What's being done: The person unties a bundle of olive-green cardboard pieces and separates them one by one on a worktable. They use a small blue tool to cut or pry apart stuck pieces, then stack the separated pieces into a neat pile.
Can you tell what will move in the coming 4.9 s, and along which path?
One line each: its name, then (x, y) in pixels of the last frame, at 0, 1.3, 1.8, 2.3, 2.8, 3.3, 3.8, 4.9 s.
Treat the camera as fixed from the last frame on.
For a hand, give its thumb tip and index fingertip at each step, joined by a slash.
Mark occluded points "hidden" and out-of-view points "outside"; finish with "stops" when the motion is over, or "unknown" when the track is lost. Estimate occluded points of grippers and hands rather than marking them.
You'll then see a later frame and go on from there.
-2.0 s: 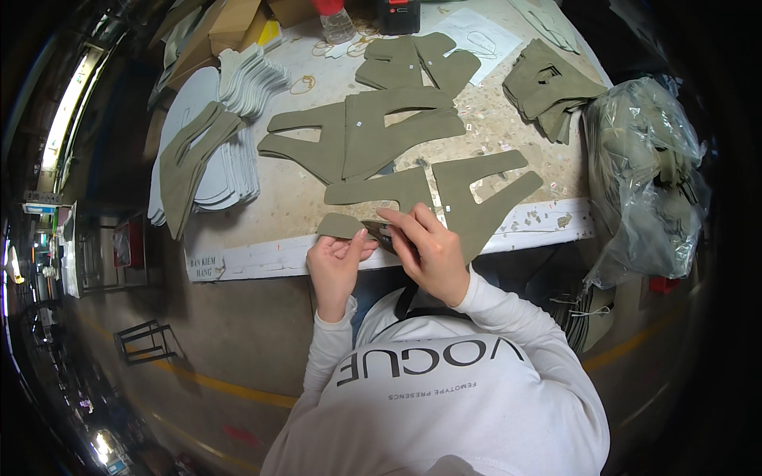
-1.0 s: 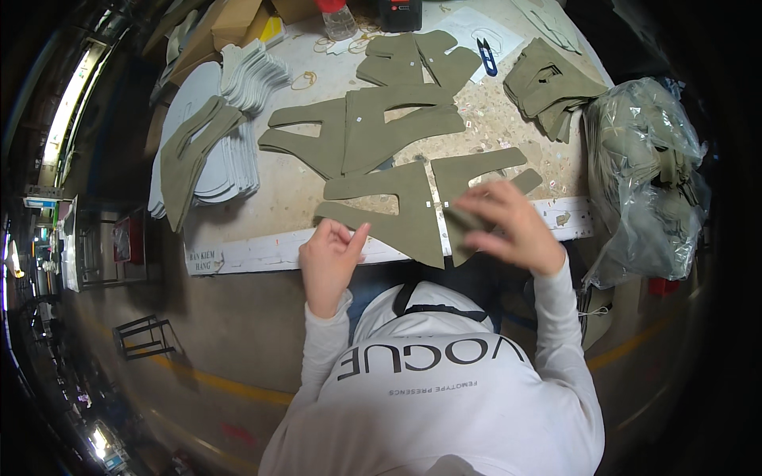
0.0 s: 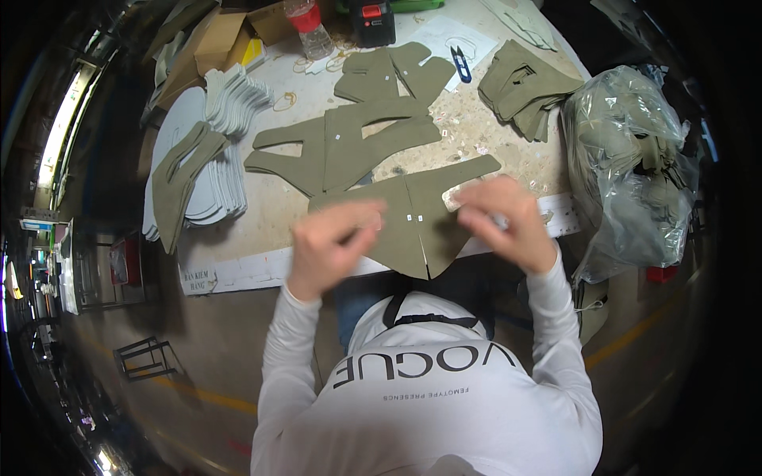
large olive forked piece: (393, 220) (393, 220) (393, 220) (393, 220) (393, 220) (393, 220) (393, 220) (419, 238)
large olive forked piece: (438, 214) (438, 214) (438, 214) (438, 214) (438, 214) (438, 214) (476, 200) (364, 238)
small olive notched piece: (370, 74) (296, 83) (381, 195) (390, 218) (395, 225) (393, 224) (393, 224) (432, 222)
small olive notched piece: (421, 71) (459, 60) (442, 186) (440, 209) (440, 215) (438, 215) (443, 219) (346, 235)
left hand: (376, 221)/(378, 207) (266, 81)/(265, 71) (366, 224)/(354, 194) (381, 248)/(376, 224) (385, 261)/(378, 236) (354, 257)/(356, 243) (409, 221)/(414, 199) (331, 253)/(332, 219)
right hand: (461, 219)/(459, 200) (474, 45)/(460, 37) (466, 205)/(461, 179) (456, 245)/(458, 210) (452, 254)/(452, 222) (472, 248)/(473, 223) (454, 270)/(446, 245) (452, 236)/(437, 202)

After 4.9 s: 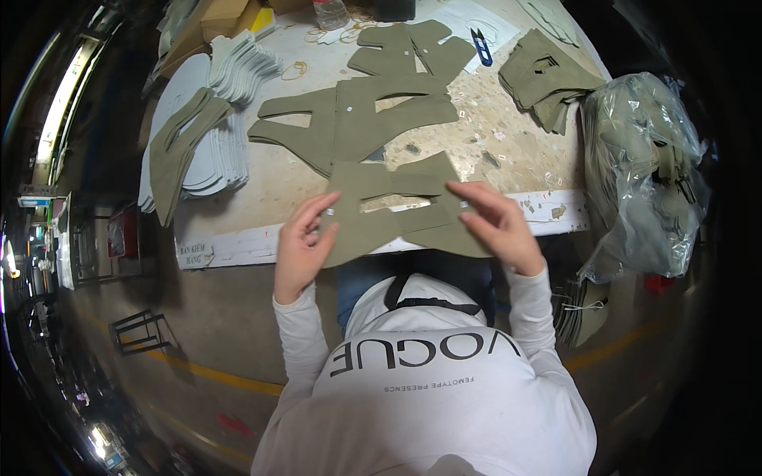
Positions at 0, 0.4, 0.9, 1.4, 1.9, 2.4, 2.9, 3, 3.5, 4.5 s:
large olive forked piece: (429, 220) (479, 219) (558, 206) (454, 213) (464, 214) (489, 213) (483, 213) (483, 214) (492, 211) (518, 183)
large olive forked piece: (371, 217) (419, 218) (437, 209) (400, 214) (403, 220) (447, 234) (418, 218) (418, 219) (405, 222) (375, 202)
small olive notched piece: (443, 205) (491, 205) (555, 211) (481, 199) (486, 201) (489, 202) (488, 201) (488, 202) (488, 201) (530, 181)
small olive notched piece: (351, 212) (396, 211) (394, 212) (390, 211) (388, 211) (440, 230) (389, 213) (389, 213) (382, 213) (341, 206)
left hand: (335, 230)/(338, 195) (380, 229)/(385, 191) (358, 221)/(363, 193) (352, 220)/(359, 197) (368, 231)/(375, 197) (397, 249)/(428, 197) (370, 227)/(375, 191) (369, 230)/(375, 195) (366, 229)/(371, 195) (324, 226)/(326, 193)
right hand: (462, 220)/(450, 184) (511, 218)/(501, 193) (586, 230)/(564, 178) (503, 203)/(490, 175) (507, 209)/(494, 183) (509, 204)/(503, 182) (509, 206)/(503, 182) (509, 205)/(503, 180) (520, 200)/(515, 176) (546, 186)/(533, 158)

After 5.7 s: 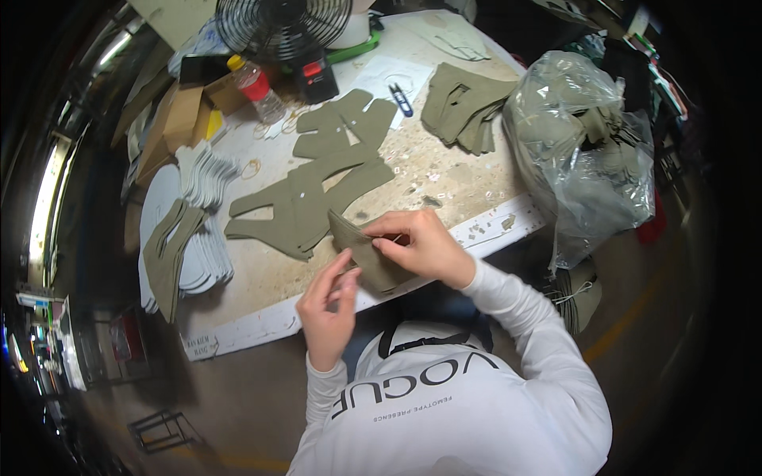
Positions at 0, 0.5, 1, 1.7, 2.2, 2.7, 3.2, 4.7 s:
large olive forked piece: (369, 256) (438, 100) (456, 92) hidden hidden hidden hidden hidden
large olive forked piece: (369, 256) (438, 100) (456, 92) hidden hidden hidden hidden hidden
small olive notched piece: (369, 256) (438, 95) (456, 87) hidden hidden hidden hidden hidden
small olive notched piece: (369, 256) (438, 95) (456, 87) hidden hidden hidden hidden hidden
large olive forked piece: (316, 195) (316, 195) (316, 195) (316, 195) (342, 217) (390, 236) stops
large olive forked piece: (282, 215) (282, 215) (282, 215) (282, 215) (282, 215) (282, 215) (282, 215) (344, 261)
left hand: (346, 278)/(341, 251) (308, 267)/(311, 256) (310, 269)/(314, 258) (299, 247)/(295, 245) (339, 258)/(330, 235) (388, 294)/(377, 250) (273, 260)/(272, 254) (356, 302)/(366, 288)
right hand: (378, 243)/(367, 232) (450, 74)/(433, 67) (474, 66)/(468, 61) (434, 175)/(407, 142) (362, 233)/(329, 247) (448, 180)/(410, 174) (463, 210)/(463, 176) (409, 299)/(390, 283)

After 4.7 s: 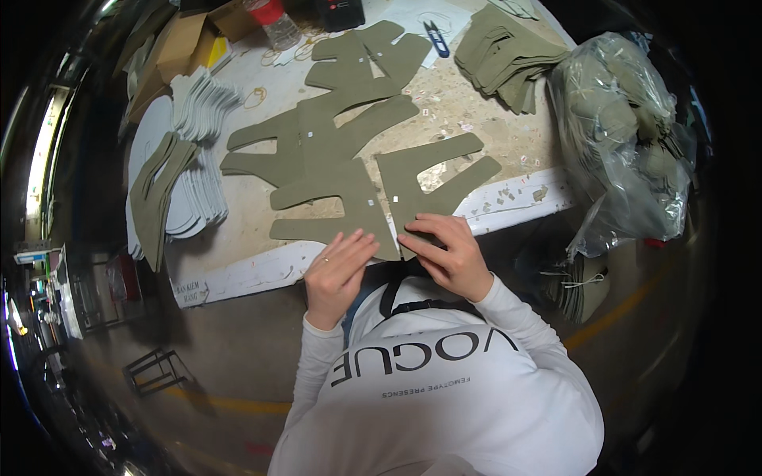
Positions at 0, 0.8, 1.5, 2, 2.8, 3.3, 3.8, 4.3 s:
blue thread snips: (437, 39) (437, 39) (469, 46) (463, 144) (471, 147) (469, 66) (461, 41) (432, 48)
large olive forked piece: (412, 190) (410, 208) stops
large olive forked piece: (355, 208) (382, 244) stops
left hand: (362, 254)/(375, 241) (366, 196)/(364, 182) (435, 150)/(435, 139) (432, 148)/(432, 139) (432, 146)/(431, 141) (437, 141)/(423, 141) (279, 164)/(285, 164) (387, 276)/(385, 262)
right hand: (421, 257)/(404, 237) (454, 70)/(453, 56) (494, 52)/(489, 40) (488, 146)/(482, 137) (492, 145)/(490, 134) (487, 64)/(478, 59) (484, 52)/(476, 40) (444, 136)/(435, 122)

